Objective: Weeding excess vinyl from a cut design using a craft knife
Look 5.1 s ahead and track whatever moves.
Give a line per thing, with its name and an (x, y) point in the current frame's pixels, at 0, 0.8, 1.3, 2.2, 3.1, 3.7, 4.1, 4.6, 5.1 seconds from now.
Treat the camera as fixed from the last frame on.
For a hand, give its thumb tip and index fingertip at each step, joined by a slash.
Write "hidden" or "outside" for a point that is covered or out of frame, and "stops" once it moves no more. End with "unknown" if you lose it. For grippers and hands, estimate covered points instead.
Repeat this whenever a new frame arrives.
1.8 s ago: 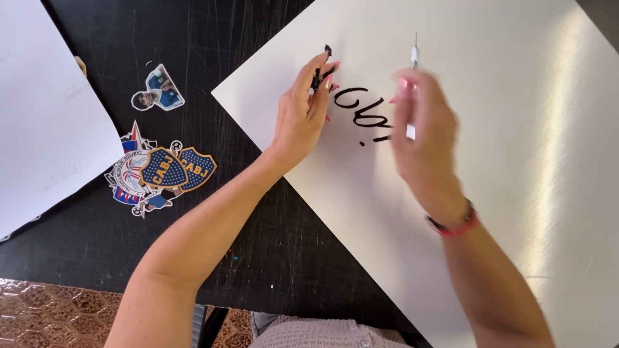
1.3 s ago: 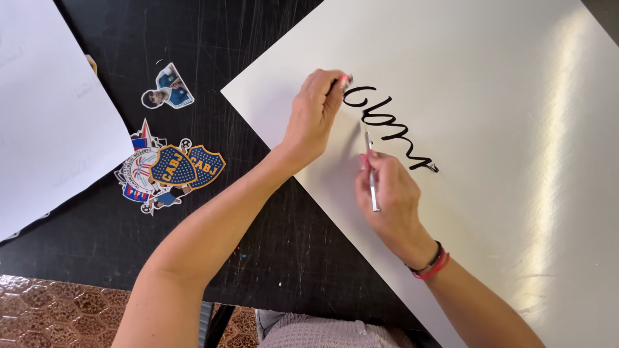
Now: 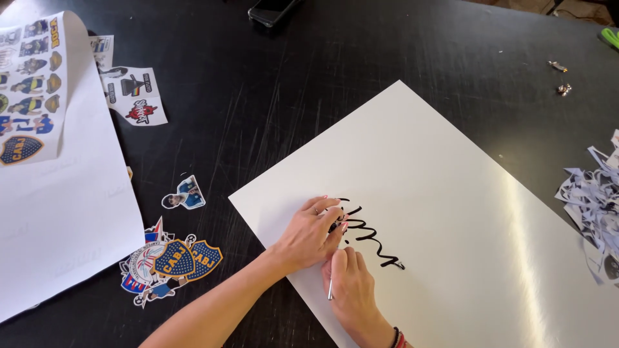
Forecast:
silver craft knife: (332, 276) (331, 271) (330, 269) (388, 199) (386, 194) (390, 193) (390, 192) (391, 191) (402, 188)
wad of black vinyl scraps: (337, 220) (335, 219) (334, 220) (305, 191) (334, 183) (346, 189) (348, 190) (347, 194) (348, 189)
left hand: (344, 224)/(341, 216) (341, 223)/(339, 215) (340, 220)/(333, 224) (309, 188)/(308, 200) (341, 189)/(341, 182) (357, 202)/(350, 187) (356, 201)/(350, 192) (347, 197)/(343, 200) (355, 198)/(354, 191)
right hand: (339, 259)/(340, 270) (332, 257)/(335, 263) (332, 254)/(336, 262) (385, 189)/(378, 201) (383, 186)/(374, 199) (384, 187)/(371, 197) (383, 186)/(370, 196) (386, 183)/(376, 193) (405, 180)/(391, 188)

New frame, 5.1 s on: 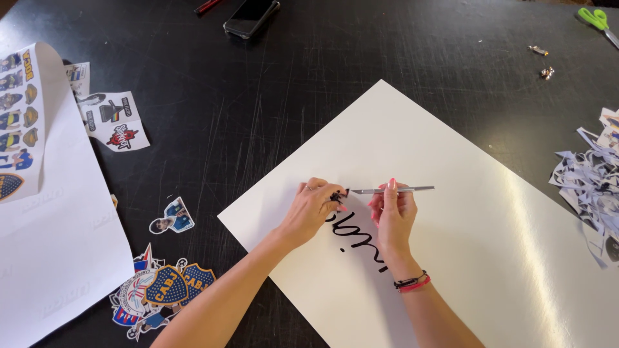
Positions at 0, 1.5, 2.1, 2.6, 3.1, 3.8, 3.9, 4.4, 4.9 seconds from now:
silver craft knife: (392, 189) (344, 203) (343, 201) (343, 204) (350, 203) (382, 186) (376, 187) (364, 204) (437, 189)
wad of black vinyl scraps: (338, 195) (300, 172) (311, 169) (322, 192) (326, 195) (316, 175) (320, 177) (305, 179) (301, 172)
left hand: (345, 204)/(345, 197) (312, 173)/(303, 165) (313, 171)/(315, 164) (334, 192)/(330, 195) (335, 192)/(336, 202) (326, 180)/(323, 170) (329, 182)/(327, 173) (306, 171)/(310, 181) (307, 169)/(313, 176)
right hand: (394, 180)/(381, 190) (333, 207)/(335, 210) (334, 205)/(335, 205) (331, 204)/(335, 212) (343, 201)/(339, 213) (383, 178)/(368, 177) (375, 178)/(358, 180) (358, 189)/(351, 182) (444, 176)/(429, 173)

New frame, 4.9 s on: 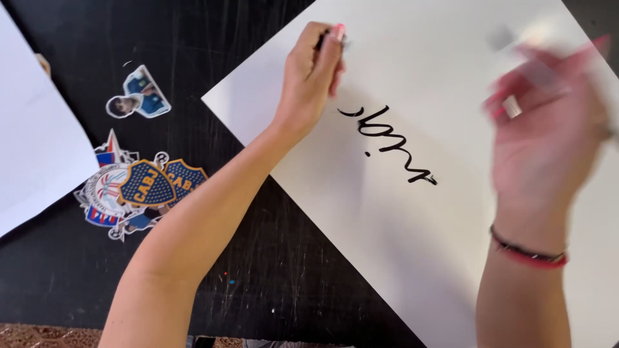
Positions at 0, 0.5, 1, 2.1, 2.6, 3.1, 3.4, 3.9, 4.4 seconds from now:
silver craft knife: (551, 82) (367, 97) (397, 95) (367, 103) (379, 95) (395, 89) (518, 68) (458, 123) (448, 116)
wad of black vinyl scraps: (326, 40) (294, 38) (310, 50) (315, 50) (320, 56) (348, 81) (343, 80) (335, 71) (357, 88)
left hand: (337, 35)/(342, 48) (304, 33)/(305, 29) (324, 51)/(323, 51) (314, 41)/(296, 74) (323, 44)/(312, 77) (355, 85)/(360, 94) (350, 78)/(328, 99) (349, 70)/(330, 90) (372, 89)/(366, 92)
right hand: (577, 59)/(546, 53) (348, 109)/(357, 99) (376, 90)/(392, 92) (363, 117)/(365, 106) (379, 99)/(375, 92) (374, 90)/(385, 83) (561, 36)/(482, 44) (439, 108)/(436, 119) (431, 102)/(417, 114)

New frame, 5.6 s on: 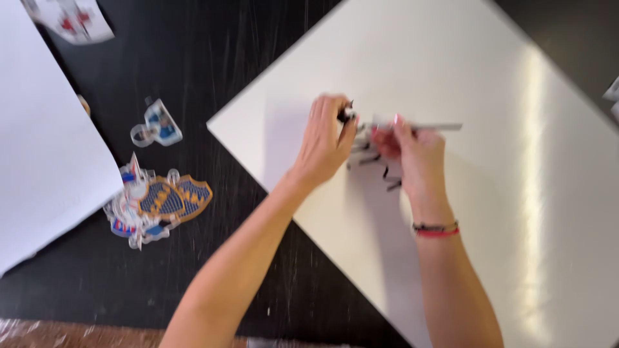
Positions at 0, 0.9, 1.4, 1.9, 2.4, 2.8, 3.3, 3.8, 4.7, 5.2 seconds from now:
silver craft knife: (414, 127) (414, 126) (413, 126) (412, 128) (417, 126) (409, 126) (414, 124) (416, 124) (415, 126) (381, 133)
wad of black vinyl scraps: (345, 112) (363, 114) (360, 113) (361, 111) (360, 109) (360, 112) (359, 110) (358, 107) (366, 114) (302, 72)
left hand: (354, 119)/(348, 109) (375, 127)/(366, 111) (372, 125)/(360, 114) (373, 122)/(359, 113) (374, 122)/(359, 110) (370, 124)/(357, 112) (372, 122)/(358, 111) (371, 118)/(358, 109) (374, 125)/(368, 115) (295, 67)/(304, 79)
right hand: (398, 116)/(386, 128) (395, 116)/(387, 132) (397, 117)/(388, 128) (399, 119)/(385, 127) (405, 117)/(390, 123) (397, 120)/(384, 126) (401, 117)/(388, 126) (406, 117)/(390, 123) (398, 119)/(388, 127) (368, 133)/(371, 127)

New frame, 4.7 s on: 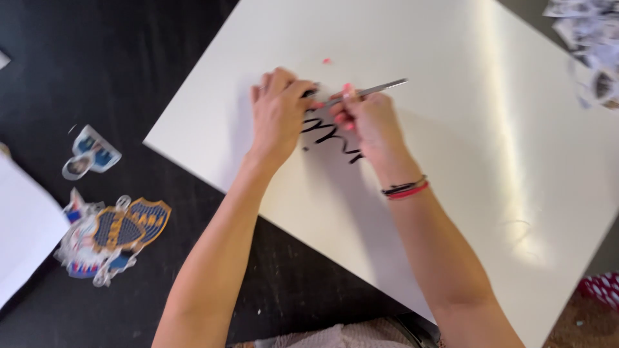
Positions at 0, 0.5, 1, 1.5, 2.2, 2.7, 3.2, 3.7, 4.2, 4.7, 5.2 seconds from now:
silver craft knife: (364, 93) (326, 109) (320, 111) (322, 115) (323, 107) (328, 100) (340, 96) (313, 105) (342, 95) (329, 104) (363, 87)
wad of black vinyl scraps: (309, 92) (224, 62) (246, 75) (290, 114) (284, 97) (274, 98) (214, 64) (223, 65) (221, 65) (223, 65) (305, 108)
left hand: (320, 102)/(312, 93) (214, 59)/(230, 70) (248, 65)/(259, 82) (300, 118)/(304, 122) (292, 104)/(300, 97) (284, 97)/(281, 117) (214, 58)/(224, 67) (225, 56)/(234, 73) (224, 56)/(233, 74) (226, 57)/(233, 78) (311, 123)/(313, 107)
right hand: (344, 89)/(337, 100) (315, 112)/(314, 105) (331, 117)/(315, 106) (320, 111)/(314, 109) (307, 110)/(312, 99) (337, 82)/(318, 102) (310, 99)/(307, 89) (326, 128)/(287, 116) (335, 111)/(318, 98) (318, 117)/(307, 113) (336, 87)/(349, 85)

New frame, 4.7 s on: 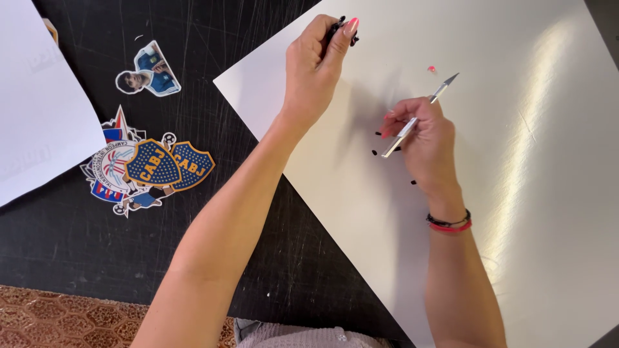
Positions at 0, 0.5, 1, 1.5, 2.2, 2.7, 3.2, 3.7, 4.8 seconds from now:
silver craft knife: (421, 115) (470, 113) (473, 106) (471, 107) (492, 109) (461, 116) (553, 183) (474, 159) (472, 156)
wad of black vinyl scraps: (340, 32) (393, 110) (393, 127) (412, 132) (417, 100) (406, 96) (379, 92) (390, 104) (412, 123)
left hand: (352, 26)/(341, 50) (394, 127)/(402, 112) (368, 113)/(388, 119) (398, 114)/(404, 129) (421, 103)/(423, 97) (416, 96)/(413, 107) (390, 86)/(366, 112) (408, 119)/(393, 100) (424, 144)/(417, 102)
right hand: (401, 123)/(393, 115) (438, 101)/(454, 105) (457, 98)/(453, 91) (465, 85)/(451, 92) (511, 90)/(477, 87) (429, 107)/(433, 89) (540, 157)/(533, 138) (463, 148)/(455, 152) (460, 147)/(448, 150)

